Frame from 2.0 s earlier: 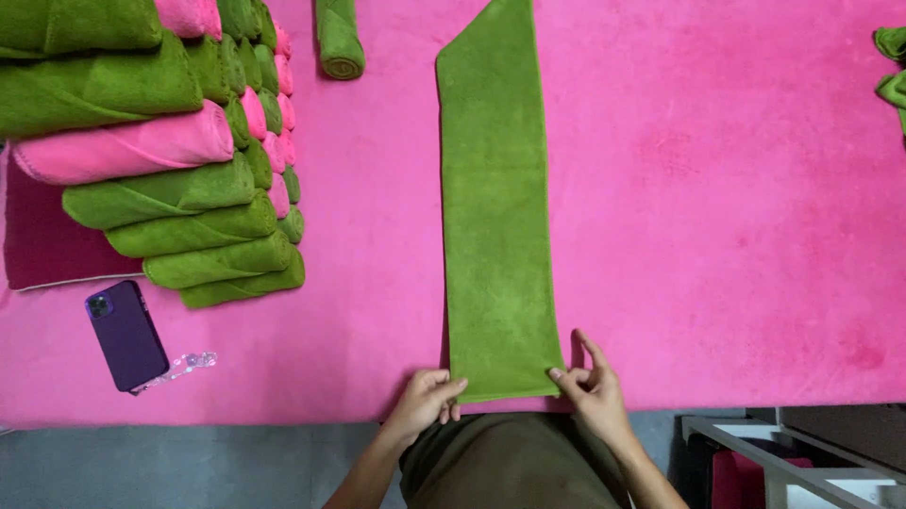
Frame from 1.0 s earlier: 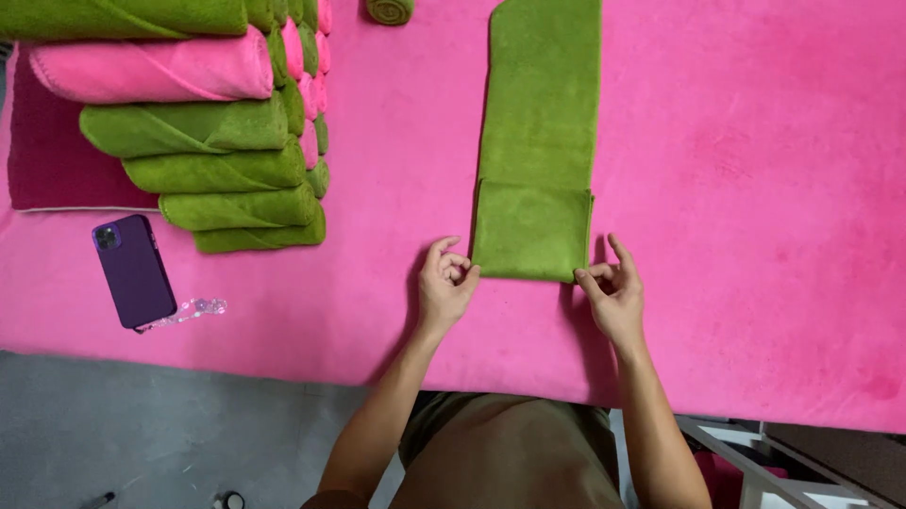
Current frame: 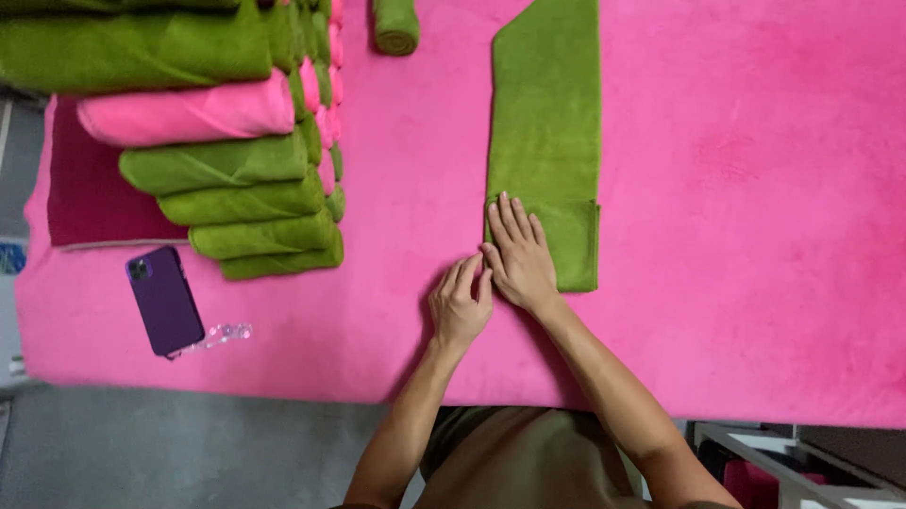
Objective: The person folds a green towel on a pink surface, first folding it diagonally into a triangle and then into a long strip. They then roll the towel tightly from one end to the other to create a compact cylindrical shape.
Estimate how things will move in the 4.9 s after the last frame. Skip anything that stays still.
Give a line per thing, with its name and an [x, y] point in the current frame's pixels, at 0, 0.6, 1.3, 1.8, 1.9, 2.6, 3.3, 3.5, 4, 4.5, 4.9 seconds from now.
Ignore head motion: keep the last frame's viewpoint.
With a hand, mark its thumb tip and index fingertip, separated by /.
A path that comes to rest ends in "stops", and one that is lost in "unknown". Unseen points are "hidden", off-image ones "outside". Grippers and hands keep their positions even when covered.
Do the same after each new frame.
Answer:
green towel: [545, 156] [543, 155] [543, 158] [544, 164] [545, 165] [547, 165] [550, 160] [550, 161] [544, 161] [547, 166] [546, 178]
left hand: [489, 270]/[483, 253] [540, 241]/[513, 198] [511, 332]/[493, 290] [519, 298]/[524, 284] [520, 298]/[522, 285] [518, 265]/[514, 250] [507, 271]/[507, 253] [508, 273]/[504, 257] [503, 265]/[516, 260] [511, 270]/[529, 260] [523, 284]/[528, 276]
right hand: [482, 246]/[488, 206] [546, 247]/[572, 204] [478, 244]/[480, 203] [547, 284]/[543, 269] [554, 303]/[551, 284] [567, 270]/[570, 252] [575, 278]/[577, 261] [577, 272]/[577, 262] [573, 266]/[562, 266] [565, 277]/[564, 263] [566, 285]/[565, 277]

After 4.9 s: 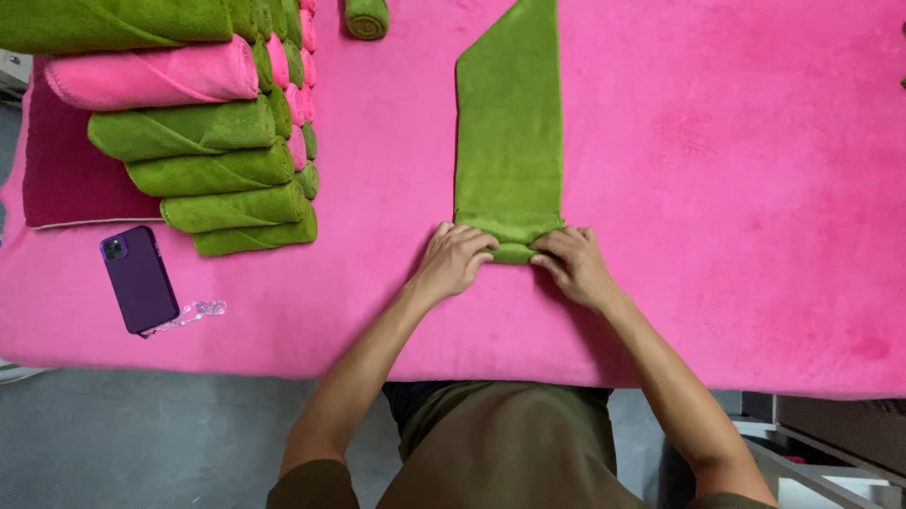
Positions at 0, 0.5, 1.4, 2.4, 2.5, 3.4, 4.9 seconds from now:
green towel: [510, 153] [506, 137] [508, 138] [510, 159] [510, 157] [507, 153] [496, 164]
left hand: [491, 257]/[496, 249] [504, 264]/[518, 240] [526, 219]/[519, 188] [482, 240]/[480, 232] [481, 229]/[477, 221] [471, 238]/[472, 215] [452, 259]/[425, 233]
right hand: [532, 257]/[532, 250] [521, 231]/[502, 194] [540, 244]/[540, 223] [550, 229]/[547, 231] [553, 222]/[552, 224] [542, 243]/[549, 218] [471, 246]/[467, 221]

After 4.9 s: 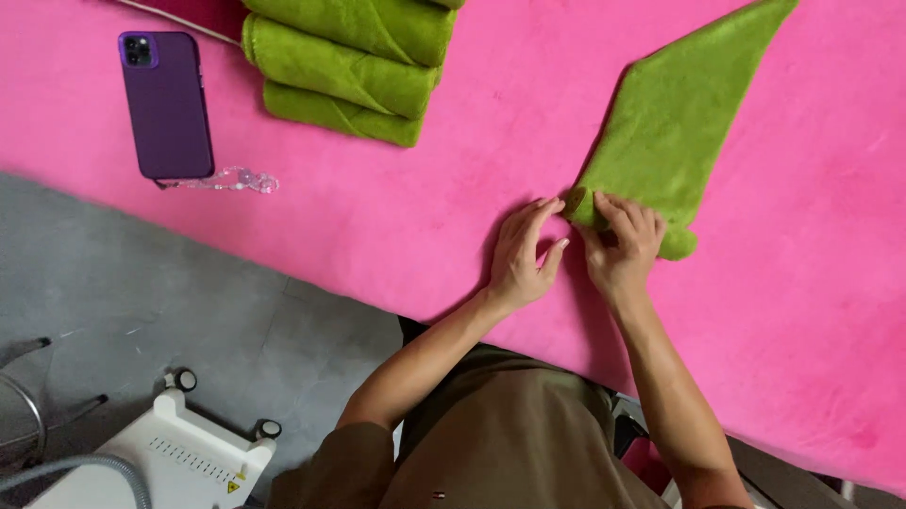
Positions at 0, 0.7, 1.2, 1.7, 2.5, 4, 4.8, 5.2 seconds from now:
green towel: [662, 148] [668, 154] [682, 141] [664, 177] [652, 174] [655, 192] [636, 202] [636, 202]
left hand: [568, 238]/[558, 201] [590, 224]/[605, 206] [615, 185]/[621, 169] [592, 249]/[603, 217] [613, 126]/[589, 66] [599, 238]/[605, 203] [631, 264]/[642, 232] [636, 271]/[640, 246]
right hand: [578, 223]/[594, 198] [580, 230]/[590, 197] [654, 240]/[682, 209] [645, 272]/[663, 255] [583, 244]/[600, 208] [647, 264]/[659, 236] [591, 160]/[595, 139] [586, 150]/[598, 142]

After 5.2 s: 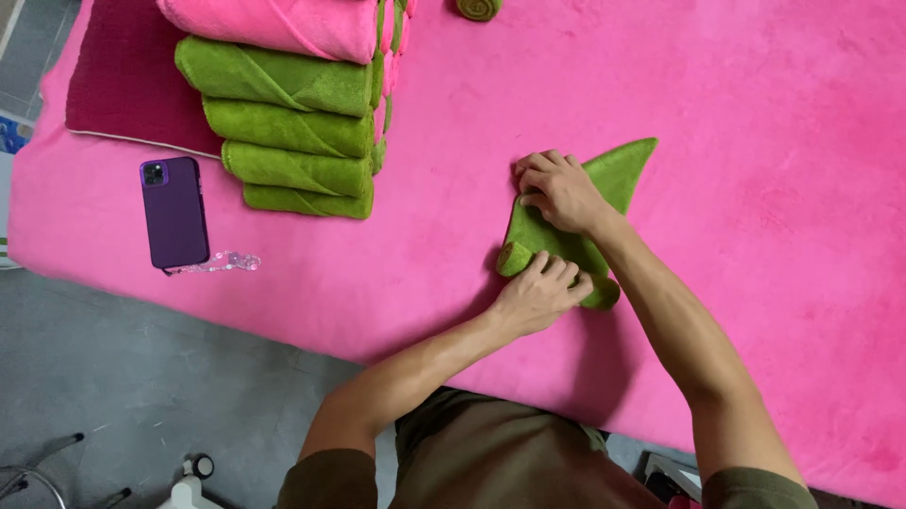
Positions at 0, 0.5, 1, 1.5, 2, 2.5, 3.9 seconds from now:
green towel: [569, 240] [583, 223] [581, 224] [544, 252] [553, 244] [556, 241] [563, 235]
left hand: [583, 302]/[582, 279] [609, 241]/[602, 196] [588, 227]/[583, 219] [553, 256]/[543, 250] [584, 250]/[608, 205] [578, 238]/[590, 243] [578, 284]/[578, 284]
right hand: [517, 202]/[526, 195] [607, 185]/[612, 163] [572, 275]/[587, 241] [608, 257]/[625, 243] [632, 258]/[642, 257] [556, 286]/[644, 236] [584, 257]/[590, 245]

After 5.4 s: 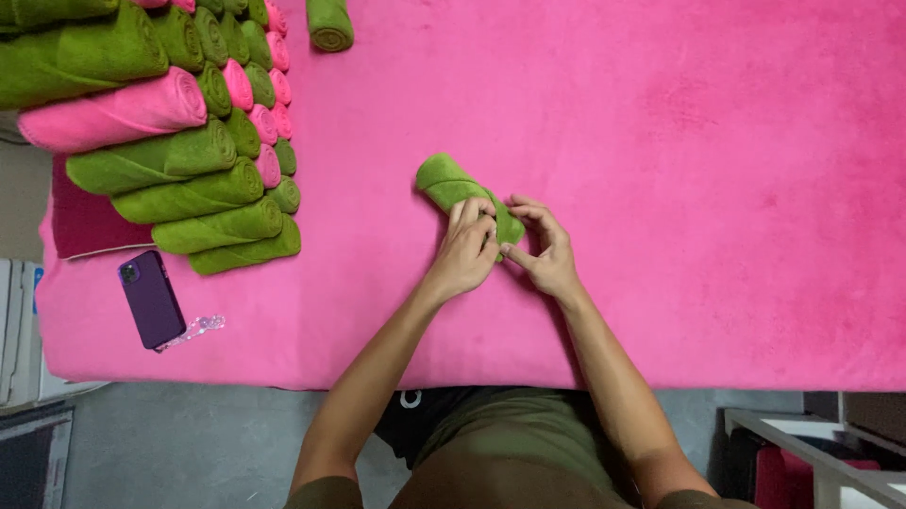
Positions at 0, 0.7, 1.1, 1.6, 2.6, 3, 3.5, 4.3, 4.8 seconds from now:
green towel: [467, 201] [466, 202] [462, 201] [466, 222] [489, 285] [488, 288] [490, 291] [489, 301] [460, 257]
left hand: [494, 241]/[490, 242] [499, 243]/[495, 244] [497, 245]/[493, 250] [466, 265]/[421, 241] [483, 313]/[469, 247] [485, 316]/[478, 259] [478, 296]/[484, 261] [493, 329]/[478, 280] [452, 277]/[426, 249]
right hand: [499, 246]/[512, 210] [501, 240]/[500, 210] [492, 234]/[498, 215] [500, 255]/[501, 236] [471, 298]/[484, 254] [475, 297]/[486, 259] [477, 287]/[481, 270] [461, 330]/[479, 284] [463, 287]/[474, 220]

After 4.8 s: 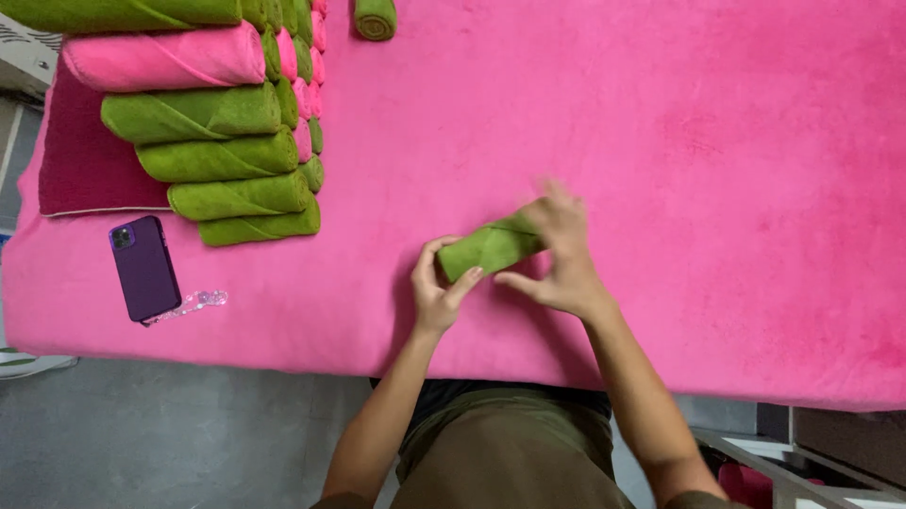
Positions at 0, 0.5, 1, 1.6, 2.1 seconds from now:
green towel: [493, 247] [521, 248] [478, 187] [457, 120] [456, 92]
left hand: [481, 267]/[456, 239] [495, 297]/[481, 250] [490, 238]/[464, 206] [448, 185]/[439, 154] [436, 163]/[412, 136]
right hand: [495, 276]/[514, 211] [556, 227]/[572, 187] [486, 232]/[496, 217] [469, 160]/[477, 157] [468, 131]/[473, 132]

